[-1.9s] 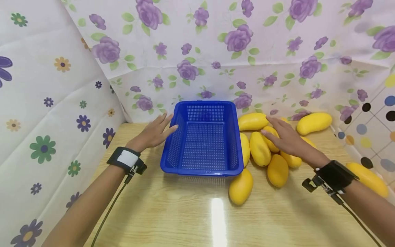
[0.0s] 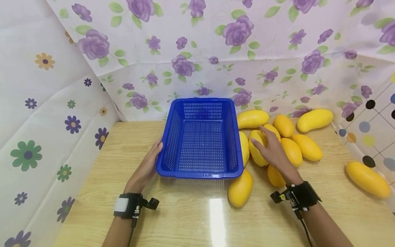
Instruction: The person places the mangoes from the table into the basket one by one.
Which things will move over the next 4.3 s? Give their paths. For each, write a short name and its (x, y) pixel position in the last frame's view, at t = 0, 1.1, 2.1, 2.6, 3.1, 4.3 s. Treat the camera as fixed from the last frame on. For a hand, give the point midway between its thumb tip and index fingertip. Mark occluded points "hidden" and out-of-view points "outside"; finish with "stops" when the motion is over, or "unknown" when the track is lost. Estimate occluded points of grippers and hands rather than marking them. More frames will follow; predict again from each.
smooth long yellow mango: (258, 148) (255, 144) (258, 144) (265, 141) (267, 138) (256, 134)
right hand: (252, 132) (250, 137) (253, 134) (259, 128) (261, 126) (251, 122)

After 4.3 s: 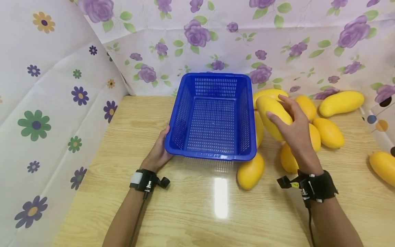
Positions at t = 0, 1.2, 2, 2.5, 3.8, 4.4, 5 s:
smooth long yellow mango: (275, 118) (249, 120) (228, 128) (225, 130) (218, 144) (215, 147) (215, 147)
right hand: (270, 105) (242, 110) (219, 120) (215, 128) (211, 141) (215, 132) (259, 102)

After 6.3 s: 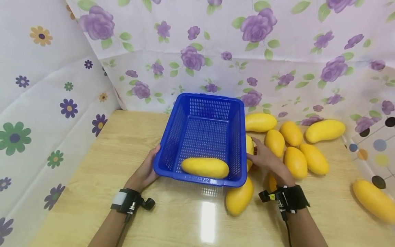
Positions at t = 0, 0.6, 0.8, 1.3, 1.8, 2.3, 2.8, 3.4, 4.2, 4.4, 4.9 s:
bumpy long yellow mango: (249, 151) (249, 152) (250, 151) (253, 154) (254, 155) (257, 152) (261, 149) (265, 148) (269, 147) stops
right hand: (244, 143) (244, 145) (244, 146) (244, 144) (244, 143) (249, 139) (255, 138) (260, 136) (263, 134) stops

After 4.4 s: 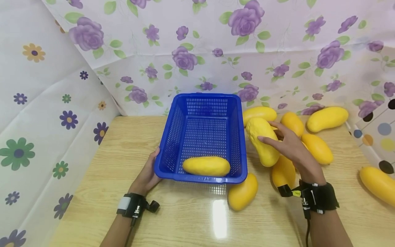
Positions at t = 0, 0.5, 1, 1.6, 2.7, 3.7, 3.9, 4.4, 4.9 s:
bumpy long yellow mango: (263, 142) (263, 141) (262, 141) (261, 141) (258, 142) (256, 144) (255, 143) stops
right hand: (261, 128) (260, 127) (260, 126) (258, 127) (254, 128) (252, 130) (250, 130) (246, 131) (247, 131)

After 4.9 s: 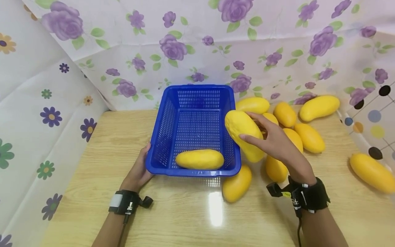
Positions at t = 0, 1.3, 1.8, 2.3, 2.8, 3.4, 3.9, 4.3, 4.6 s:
bumpy long yellow mango: (245, 136) (238, 133) (235, 128) (226, 128) (214, 131) (207, 133) (201, 137) stops
right hand: (240, 123) (235, 123) (233, 120) (225, 121) (211, 126) (202, 131) (196, 134) (193, 135) (193, 136)

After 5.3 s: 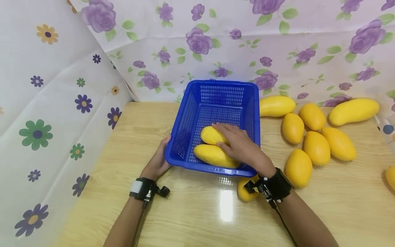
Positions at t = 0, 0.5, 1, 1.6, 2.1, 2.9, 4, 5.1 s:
right hand: (212, 133) (212, 134) (212, 133) (219, 125) (229, 116) (249, 102) (259, 103) (267, 106)

